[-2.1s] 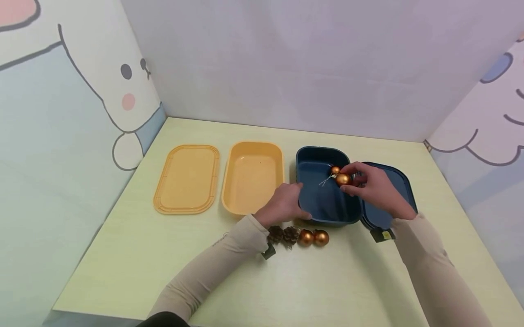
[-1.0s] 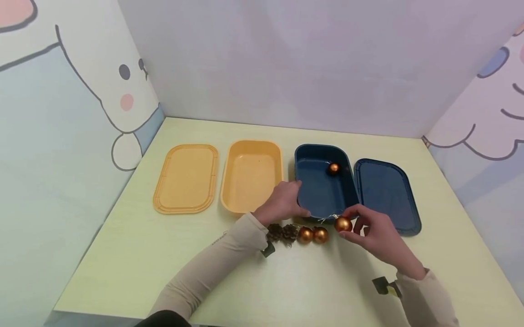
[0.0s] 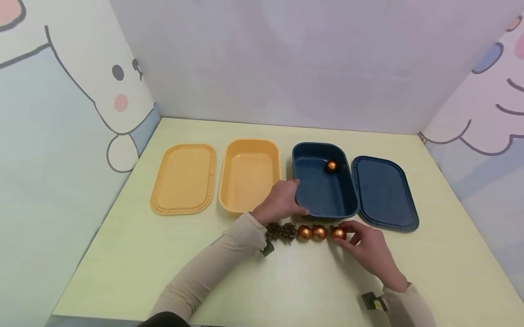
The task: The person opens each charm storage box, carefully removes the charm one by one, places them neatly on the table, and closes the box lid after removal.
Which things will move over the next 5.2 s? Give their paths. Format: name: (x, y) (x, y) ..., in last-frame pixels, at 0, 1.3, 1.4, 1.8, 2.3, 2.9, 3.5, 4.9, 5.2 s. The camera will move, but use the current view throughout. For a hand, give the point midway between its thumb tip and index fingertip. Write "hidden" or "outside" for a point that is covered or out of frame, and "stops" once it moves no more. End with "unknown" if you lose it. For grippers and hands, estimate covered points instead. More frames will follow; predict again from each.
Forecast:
right hand: (339, 237) (337, 235) (338, 234) (346, 238) (355, 211) (334, 166) (333, 168) (327, 166) (328, 171)

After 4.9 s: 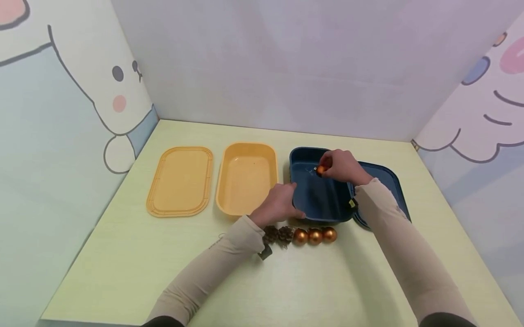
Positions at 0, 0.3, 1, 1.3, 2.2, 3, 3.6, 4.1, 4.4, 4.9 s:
shiny copper ball ornament: (322, 170) (323, 174) (335, 198) (344, 212) (354, 237) (344, 233) stops
left hand: (302, 201) (302, 201) (302, 201) (302, 200) (302, 200) (302, 200) (302, 200) (302, 199) (302, 198) (277, 182)
right hand: (323, 170) (325, 175) (338, 202) (346, 217) (356, 241) (347, 237) (348, 237) (347, 236) (353, 233) (360, 218)

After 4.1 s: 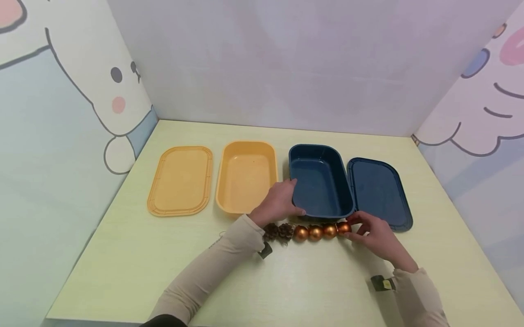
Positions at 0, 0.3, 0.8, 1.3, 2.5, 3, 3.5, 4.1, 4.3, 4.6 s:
yellow box lid: (181, 181) (181, 181) (181, 181) (181, 181) (185, 180) (185, 181) (182, 179) (177, 171) (179, 168) (177, 162)
left hand: (302, 196) (301, 195) (276, 180) (247, 178) (150, 196) (153, 194) (146, 187) (136, 172) (134, 163) (127, 157)
right hand: (348, 232) (353, 230) (360, 214) (320, 201) (178, 209) (182, 199) (175, 195) (182, 181) (189, 172) (194, 164)

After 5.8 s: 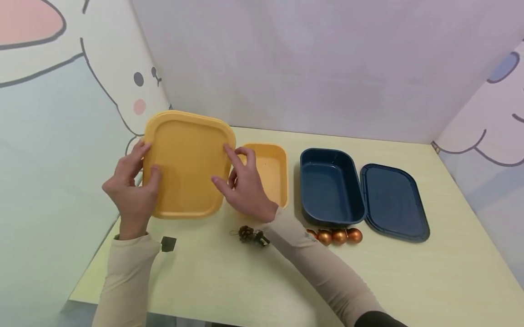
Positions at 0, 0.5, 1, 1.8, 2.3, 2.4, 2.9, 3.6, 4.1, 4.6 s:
yellow box lid: (187, 164) (214, 174) (246, 171) (257, 177) stops
left hand: (146, 152) (179, 152) (217, 153) (234, 162) (235, 162) (235, 162) (235, 163) (235, 163) (235, 165) (247, 157)
right hand: (216, 161) (244, 151) (270, 149) (279, 159) (279, 160) (279, 160) (279, 161) (279, 161) (279, 163) (293, 159)

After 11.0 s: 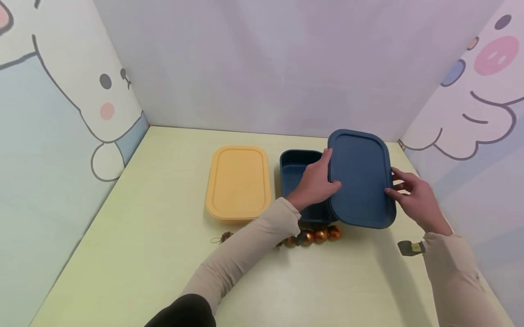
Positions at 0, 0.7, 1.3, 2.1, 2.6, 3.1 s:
dark blue box lid: (361, 178) (325, 181) (314, 183) stops
left hand: (338, 164) (307, 172) (297, 175) (293, 181) (293, 186) (291, 189)
right hand: (393, 178) (354, 180) (340, 180) stops

